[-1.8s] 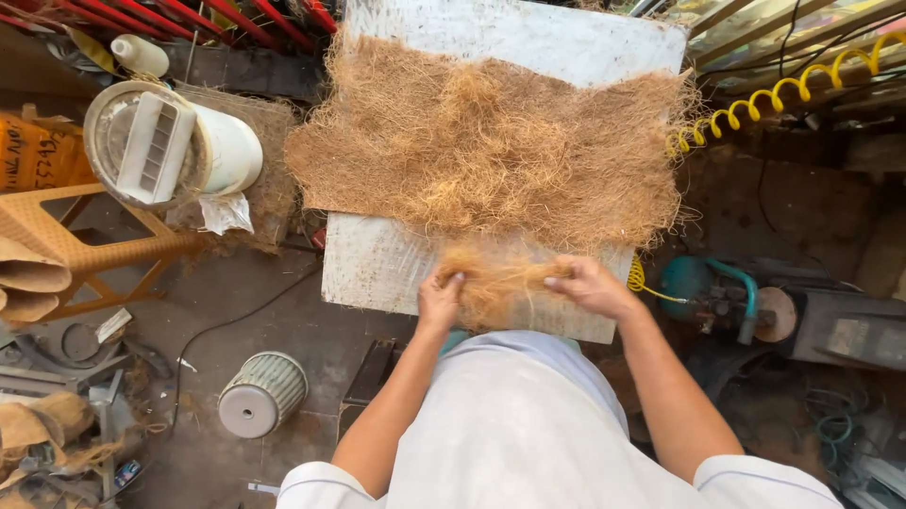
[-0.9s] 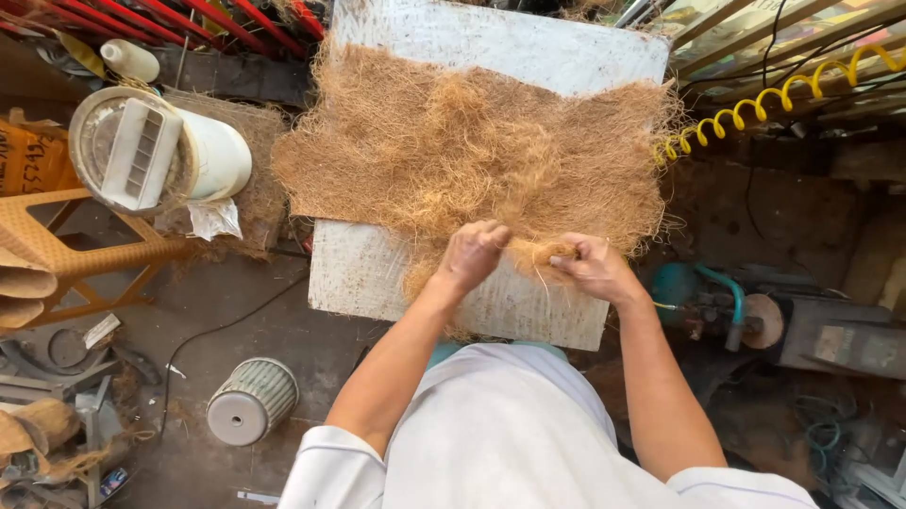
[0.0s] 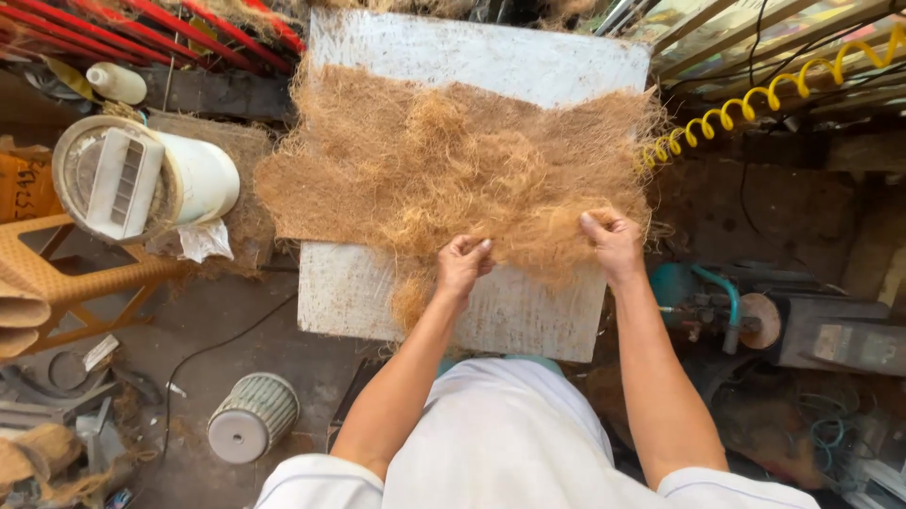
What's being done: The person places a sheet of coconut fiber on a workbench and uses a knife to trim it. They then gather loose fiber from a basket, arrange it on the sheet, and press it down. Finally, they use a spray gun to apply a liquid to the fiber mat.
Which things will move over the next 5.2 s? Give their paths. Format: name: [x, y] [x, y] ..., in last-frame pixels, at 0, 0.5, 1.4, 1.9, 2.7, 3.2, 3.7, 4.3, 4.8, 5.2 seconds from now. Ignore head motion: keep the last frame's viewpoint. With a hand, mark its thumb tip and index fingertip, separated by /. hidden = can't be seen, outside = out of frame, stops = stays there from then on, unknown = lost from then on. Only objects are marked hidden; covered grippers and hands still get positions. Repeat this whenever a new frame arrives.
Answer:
loose coconut fiber: [545, 238] [556, 211] [577, 183] [600, 191] [353, 371] [340, 277] [357, 245] [395, 217] [451, 193] [457, 188]
left hand: [491, 242]/[484, 241] [500, 266]/[493, 243] [566, 237]/[567, 199] [478, 281]/[474, 259] [340, 355]/[333, 336] [313, 280]/[318, 272] [291, 242]/[299, 236] [352, 213]/[344, 201] [432, 195]/[431, 200] [386, 177]/[386, 175]
right hand: [576, 219]/[577, 218] [605, 174]/[604, 167] [594, 163]/[593, 163] [652, 156]/[650, 141] [525, 243]/[518, 232] [353, 284]/[351, 266] [538, 217]/[531, 230] [581, 118]/[580, 100] [466, 185]/[469, 201] [545, 114]/[538, 133]

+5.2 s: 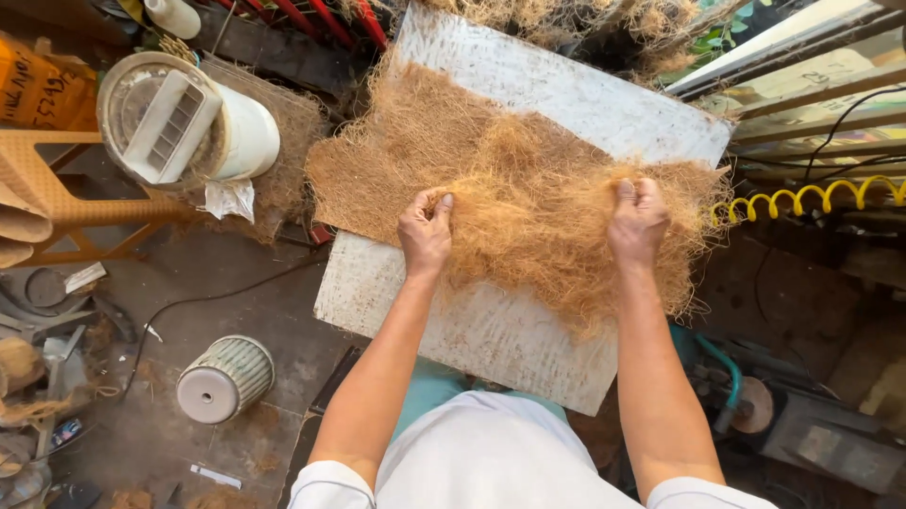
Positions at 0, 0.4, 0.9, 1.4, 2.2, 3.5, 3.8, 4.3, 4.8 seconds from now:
loose coconut fiber: [517, 226] [519, 228] [552, 222] [589, 181] [558, 198] [535, 159] [540, 191] [564, 194] [560, 191]
left hand: [448, 198]/[447, 195] [501, 201]/[491, 190] [468, 203]/[466, 198] [535, 270]/[533, 229] [543, 196]/[538, 193] [536, 254]/[532, 210] [526, 244]/[518, 203] [529, 227]/[539, 201] [559, 182]/[557, 175]
right hand: [626, 177]/[613, 192] [536, 213]/[534, 211] [644, 195]/[640, 193] [641, 142]/[637, 135] [589, 179]/[587, 180] [576, 140]/[573, 138] [533, 206]/[541, 168] [679, 256]/[701, 240] [538, 237]/[548, 206]

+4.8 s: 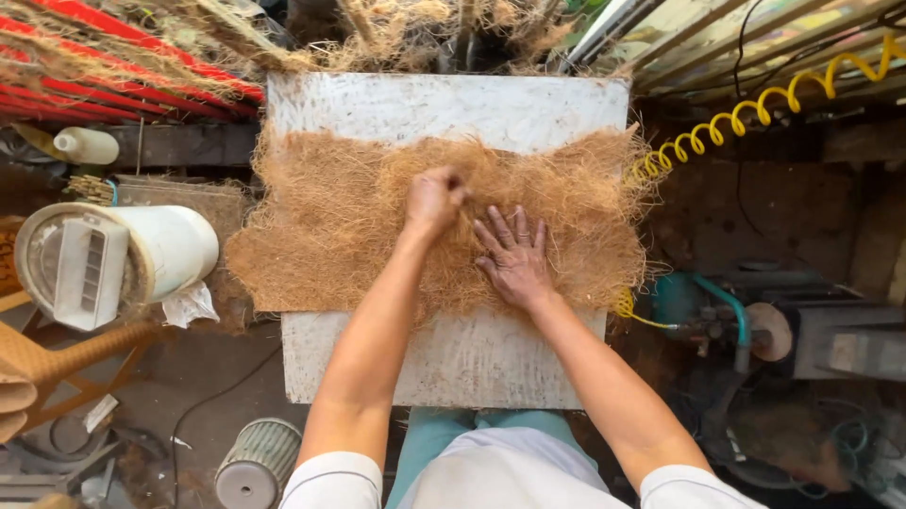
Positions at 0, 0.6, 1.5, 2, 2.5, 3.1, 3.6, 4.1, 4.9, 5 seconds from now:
loose coconut fiber: [481, 205] [499, 226] [499, 226] [510, 211] [525, 214] [534, 214] [526, 215] [470, 222] stops
left hand: [475, 198]/[471, 192] [469, 244]/[468, 213] [547, 306]/[552, 285] [561, 269]/[559, 239] [524, 185]/[523, 191] [523, 192]/[523, 195] [559, 218]/[557, 187] [553, 256]/[545, 218] [600, 224]/[603, 179] [564, 243]/[565, 205]
right hand: [472, 259]/[473, 225] [565, 273]/[570, 258] [602, 259]/[610, 243] [564, 195]/[562, 188] [561, 194]/[561, 190] [569, 177]/[567, 182] [576, 171]/[585, 185] [708, 93]/[700, 85] outside outside

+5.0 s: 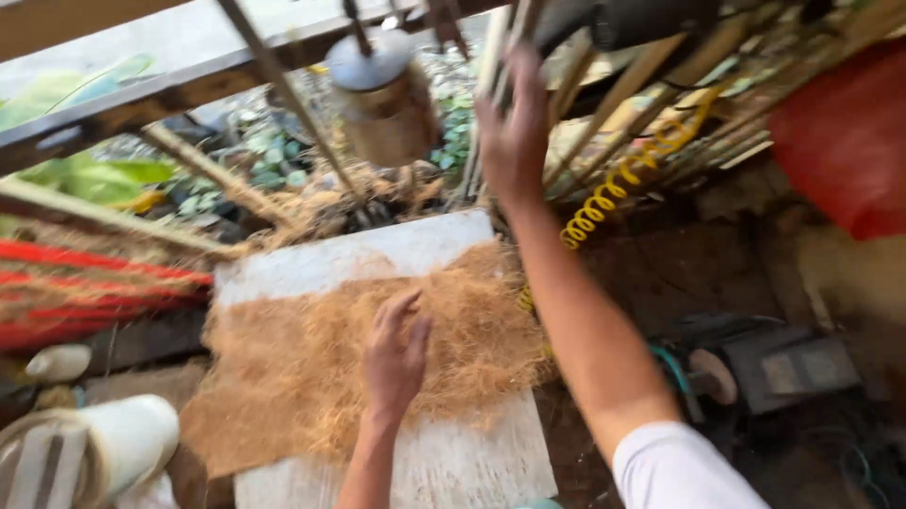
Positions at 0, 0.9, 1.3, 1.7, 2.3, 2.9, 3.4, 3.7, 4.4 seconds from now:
yellow coiled air hose: [609, 195] [609, 195] [565, 328] [594, 263] [620, 271] [635, 266] [614, 301] [613, 359] [602, 346]
green pneumatic tool: hidden outside outside outside outside outside outside outside [826, 2]
left hand: [429, 323]/[419, 295] [651, 359]/[643, 326] [887, 118]/[846, 82] outside outside outside outside [882, 1]/[842, 12] [791, 63]/[770, 30]
right hand: [479, 101]/[510, 61] [714, 244]/[706, 234] [756, 67]/[780, 42] [797, 89]/[785, 91] [862, 111]/[849, 132] [880, 97]/[865, 108] [784, 168]/[765, 175] [712, 274]/[699, 277] [691, 275]/[681, 261]

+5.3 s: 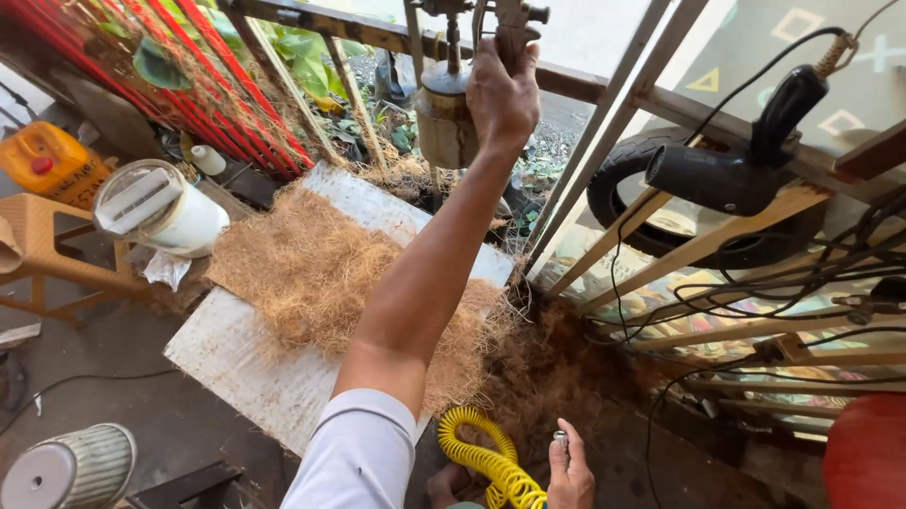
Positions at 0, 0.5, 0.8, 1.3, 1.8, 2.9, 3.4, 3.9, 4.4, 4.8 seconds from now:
metal spray gun with canister: [467, 82] [446, 119] [403, 248] [306, 337] [165, 402] [135, 455] [172, 464] [267, 481] [251, 472] [298, 484]
yellow coiled air hose: [484, 460] [476, 462] [421, 456] outside outside outside outside outside outside outside
left hand: [534, 48]/[515, 51] [449, 97]/[445, 129] [372, 232]/[385, 283] [230, 354]/[252, 392] [58, 506]/[99, 471] outside outside outside outside outside
right hand: [558, 438]/[561, 422] [535, 402]/[536, 388] [464, 393]/[458, 386] [343, 460]/[340, 439] outside/[314, 497] outside outside outside outside outside

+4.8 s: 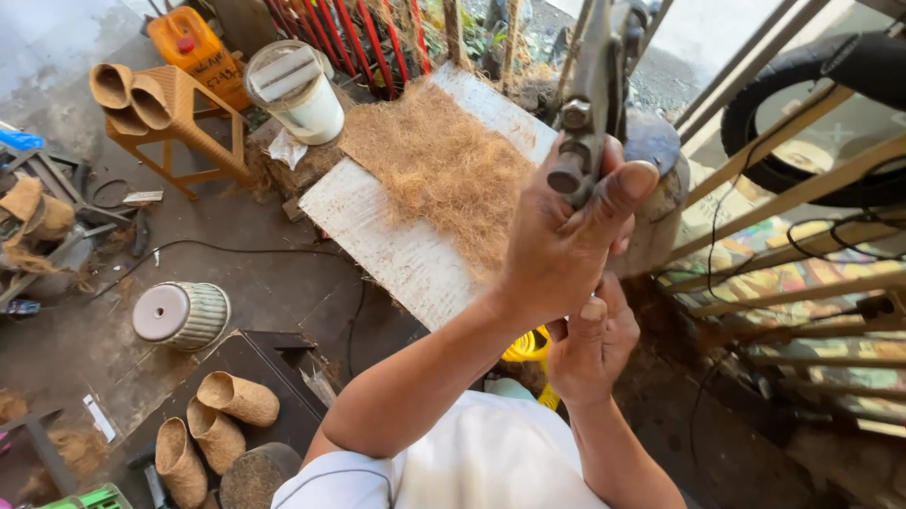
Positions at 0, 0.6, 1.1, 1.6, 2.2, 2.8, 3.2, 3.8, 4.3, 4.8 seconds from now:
metal spray gun with canister: [616, 148] [573, 270] [601, 320] [607, 333] [606, 339] [604, 342] [571, 318] [489, 292] [428, 262] [396, 214]
yellow coiled air hose: [529, 351] [500, 349] [549, 381] [484, 357] [480, 355] [557, 402] [529, 389] [446, 366] [375, 333] [370, 287]
left hand: [631, 178]/[620, 190] [626, 334]/[596, 279] [579, 300]/[567, 262] [577, 325]/[566, 306] [573, 333]/[560, 313] [556, 305]/[547, 279] [422, 350]/[414, 342] [317, 371]/[316, 373] [306, 274]/[306, 272] [286, 268]/[288, 275]
right hand: [592, 300]/[571, 314] [568, 278]/[576, 248] [602, 345]/[596, 322] [626, 370]/[604, 342] [623, 377]/[599, 356] [625, 371]/[603, 337] [567, 306]/[574, 323] [488, 279]/[495, 295] [429, 245]/[431, 270] [393, 196]/[401, 224]

